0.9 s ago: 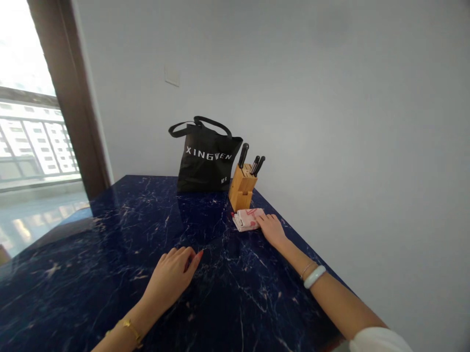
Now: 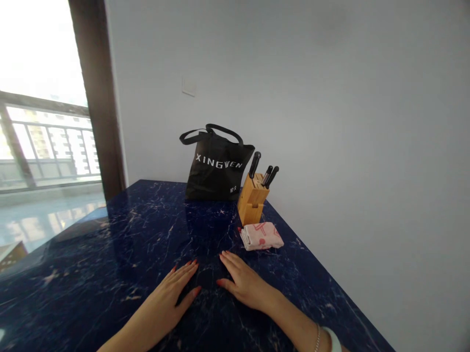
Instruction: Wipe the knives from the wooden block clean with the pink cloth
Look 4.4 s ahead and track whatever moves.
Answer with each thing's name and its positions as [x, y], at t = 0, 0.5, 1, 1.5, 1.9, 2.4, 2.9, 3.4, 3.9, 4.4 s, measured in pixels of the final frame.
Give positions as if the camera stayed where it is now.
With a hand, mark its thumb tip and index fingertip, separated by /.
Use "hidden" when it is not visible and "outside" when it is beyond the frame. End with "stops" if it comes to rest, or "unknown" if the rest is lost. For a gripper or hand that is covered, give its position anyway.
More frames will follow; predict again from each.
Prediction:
left hand: [196, 290]/[200, 265] [196, 296]/[202, 267] [195, 301]/[202, 267] unknown

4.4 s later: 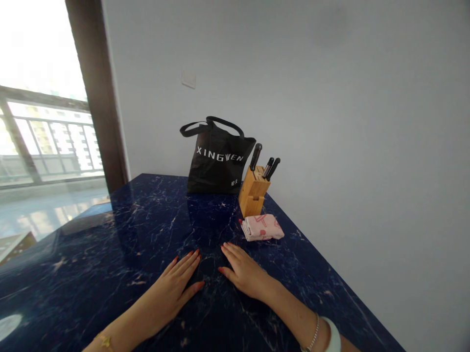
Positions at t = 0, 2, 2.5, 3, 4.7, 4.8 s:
pink patterned cloth: [261, 227] [261, 227] [261, 227] [261, 227] [137, 223] [130, 222]
wooden knife block with knives: [253, 192] [208, 194] [140, 181] [141, 185] stops
black-handled cleaver: [256, 156] [201, 151] [121, 140] stops
left hand: [198, 287]/[205, 257] [199, 285]/[201, 257] [200, 282]/[205, 255] [199, 288]/[208, 269] [191, 284]/[204, 261] [191, 283]/[207, 262]

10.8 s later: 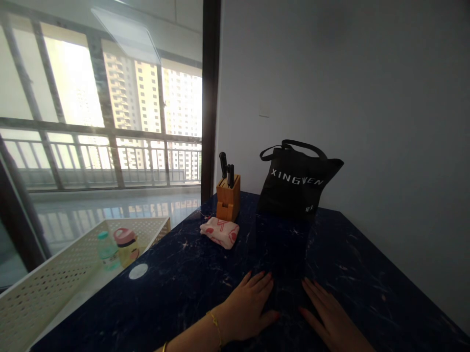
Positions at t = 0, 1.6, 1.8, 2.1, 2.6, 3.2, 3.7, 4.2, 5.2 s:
pink patterned cloth: [220, 232] [220, 232] [220, 232] [220, 232] [220, 232] [220, 232] [247, 240] [267, 245] [323, 259]
wooden knife block with knives: [228, 198] [232, 198] [250, 200] [287, 214] [329, 222] stops
black-handled cleaver: [224, 165] [229, 166] [247, 167] [285, 174] [330, 181] stops

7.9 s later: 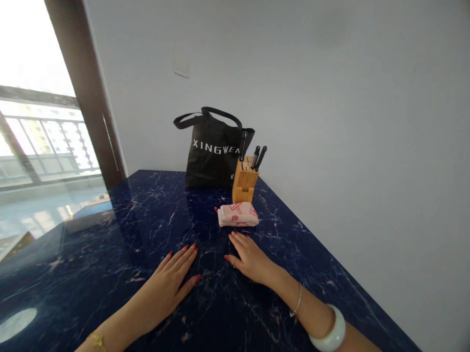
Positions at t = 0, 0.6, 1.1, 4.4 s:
left hand: [195, 279]/[200, 250] [195, 279]/[201, 250] [195, 279]/[201, 250] [191, 268]/[190, 244]

